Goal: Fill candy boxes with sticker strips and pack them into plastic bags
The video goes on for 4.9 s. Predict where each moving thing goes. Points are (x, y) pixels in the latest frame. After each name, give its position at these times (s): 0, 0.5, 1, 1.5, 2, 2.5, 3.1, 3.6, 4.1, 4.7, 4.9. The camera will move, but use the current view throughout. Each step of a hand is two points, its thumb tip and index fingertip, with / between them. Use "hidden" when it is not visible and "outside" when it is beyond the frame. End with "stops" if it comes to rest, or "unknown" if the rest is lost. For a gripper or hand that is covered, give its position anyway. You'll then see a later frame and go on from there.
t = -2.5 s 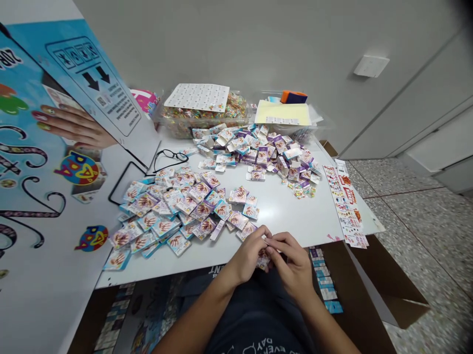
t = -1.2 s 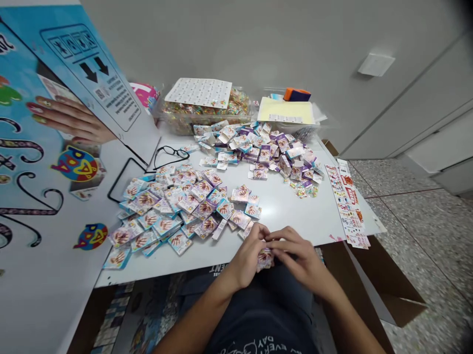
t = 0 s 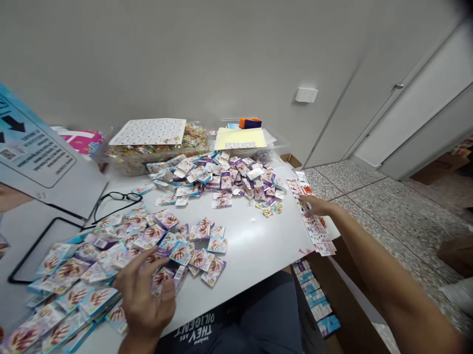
small purple candy box: (222, 201) (222, 201) (222, 201) (222, 201) (222, 201) (223, 200) (225, 197) (239, 219) (229, 256) (238, 264) (235, 270)
colorful sticker strip: hidden (314, 228) (317, 257) (227, 301) (238, 286) (266, 236) (251, 201) (256, 214) (240, 257) (232, 256) (231, 266)
left hand: (169, 275)/(167, 262) (222, 307)/(225, 280) (249, 306)/(244, 276) (212, 278)/(240, 267) (237, 280)/(232, 297) (227, 210)/(227, 208) (239, 207)/(231, 201) (245, 217)/(242, 219) (240, 256)/(240, 246) (251, 271)/(244, 258) (247, 276)/(241, 268)
right hand: (306, 212)/(298, 197) (300, 217)/(298, 206) (307, 257)/(302, 257) outside/(223, 316) (240, 290)/(235, 276) (271, 234)/(260, 233) (247, 206)/(248, 206) (257, 214)/(258, 223) (244, 260)/(241, 270) (241, 253)/(238, 244) (237, 260)/(228, 255)

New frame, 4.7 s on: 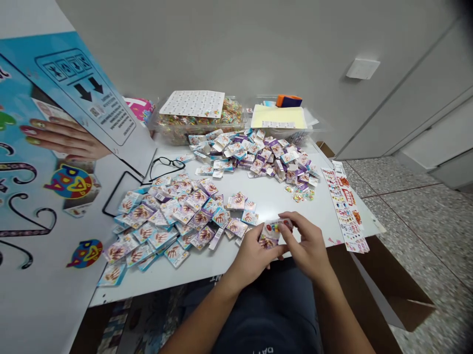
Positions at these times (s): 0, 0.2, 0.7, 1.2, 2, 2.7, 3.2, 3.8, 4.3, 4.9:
small purple candy box: (269, 237) (265, 241) (264, 239) (270, 249) (268, 250) (261, 254) (267, 252) (274, 253) (271, 253) (237, 204)
left hand: (290, 244)/(280, 232) (284, 247)/(276, 240) (282, 248)/(276, 228) (272, 236)/(278, 240) (265, 229)/(266, 236) (262, 238)/(264, 240) (270, 247)/(272, 236) (272, 253)/(278, 239) (270, 246)/(275, 237) (255, 223)/(253, 213)
right hand: (283, 226)/(280, 217) (279, 231)/(270, 225) (268, 248)/(257, 235) (273, 248)/(275, 236) (268, 240)/(268, 236) (264, 247)/(262, 248) (275, 248)/(271, 246) (286, 244)/(281, 244) (282, 257)/(272, 244) (341, 204)/(343, 195)

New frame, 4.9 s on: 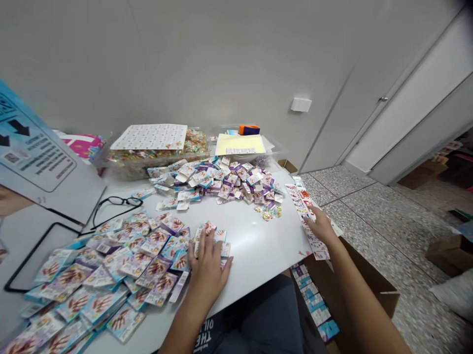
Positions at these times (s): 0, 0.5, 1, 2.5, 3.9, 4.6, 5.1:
small purple candy box: hidden hidden hidden hidden (259, 217) (265, 229) (273, 240)
colorful sticker strip: (314, 234) (313, 232) (307, 235) (287, 256) (285, 219) (281, 234) (273, 230)
left hand: (226, 254)/(224, 243) (232, 260)/(229, 245) (255, 276)/(251, 257) (262, 265)/(262, 267) (262, 216)/(261, 221) (268, 231)/(263, 234) (284, 246)/(277, 237)
right hand: (304, 216)/(305, 207) (302, 215)/(300, 208) (311, 217)/(311, 220) (291, 253)/(285, 244) (280, 215)/(285, 225) (283, 232)/(281, 228) (277, 226)/(268, 220)

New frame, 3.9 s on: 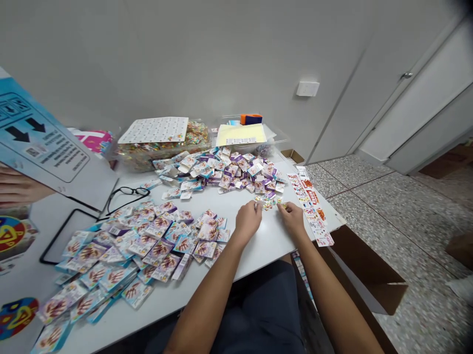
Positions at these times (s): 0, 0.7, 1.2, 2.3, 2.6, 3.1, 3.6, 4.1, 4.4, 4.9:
small purple candy box: (257, 206) (263, 218) (268, 227) (260, 222) (257, 229) (240, 257) (224, 312) (220, 280) (219, 284) (217, 285)
colorful sticker strip: (283, 207) (278, 222) (268, 217) hidden hidden hidden hidden hidden hidden hidden
left hand: (260, 205)/(260, 209) (266, 219)/(262, 222) (279, 232)/(273, 224) (272, 230)/(266, 221) (253, 217)/(263, 219) (242, 244)/(244, 252) (225, 286)/(229, 291) (208, 262)/(228, 264) (208, 268)/(225, 266) (205, 267)/(221, 266)
right hand: (278, 203)/(283, 214) (279, 219)/(279, 216) (272, 214)/(263, 208) (261, 225)/(257, 225) (261, 228)/(256, 224) (244, 259)/(234, 255) (227, 299)/(219, 298) (227, 280)/(224, 275) (230, 273)/(225, 275) (226, 284)/(216, 279)

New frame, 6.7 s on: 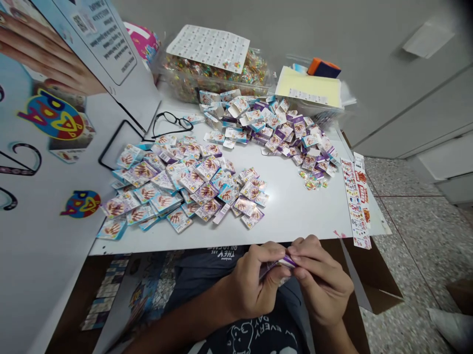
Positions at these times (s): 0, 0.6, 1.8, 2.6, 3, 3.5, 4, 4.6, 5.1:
small purple candy box: (278, 267) (268, 274) (219, 220) (161, 160) (159, 164) hidden hidden hidden hidden
colorful sticker strip: hidden hidden hidden hidden hidden (361, 222) (356, 216) (346, 221) (282, 237)
left hand: (283, 271)/(283, 258) (265, 260)/(264, 258) (224, 214)/(218, 208) (174, 156)/(172, 149) (171, 167)/(165, 154) (193, 201)/(194, 189) (238, 236)/(247, 230) (324, 249)/(318, 220) (276, 202)/(293, 217)
right hand: (298, 270)/(296, 261) (284, 278)/(274, 259) (255, 259)/(255, 235) (288, 254)/(285, 242) (300, 253)/(295, 242) (374, 208)/(370, 202) (353, 200)/(350, 193) (348, 201)/(343, 203) (280, 270)/(281, 225)

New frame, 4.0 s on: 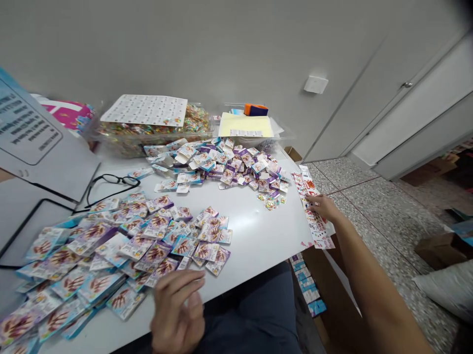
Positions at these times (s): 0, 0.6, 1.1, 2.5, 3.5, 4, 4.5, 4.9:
small purple candy box: hidden hidden hidden (269, 204) (265, 224) (250, 245) (247, 254) (251, 254)
colorful sticker strip: (316, 220) (290, 238) (243, 275) (294, 210) (281, 218) (264, 241) (268, 246) (259, 246)
left hand: (196, 293)/(201, 284) (280, 272)/(273, 243) (226, 241)/(249, 249) (272, 205)/(268, 201) (276, 225)/(269, 226) (264, 247)/(264, 247) (261, 252)/(252, 262) (265, 264)/(264, 247)
right hand: (309, 206)/(305, 200) (284, 220)/(285, 221) (240, 318)/(232, 265) (293, 214)/(286, 212) (283, 216)/(283, 211) (264, 239)/(254, 236) (261, 244)/(262, 230) (260, 255)/(255, 229)

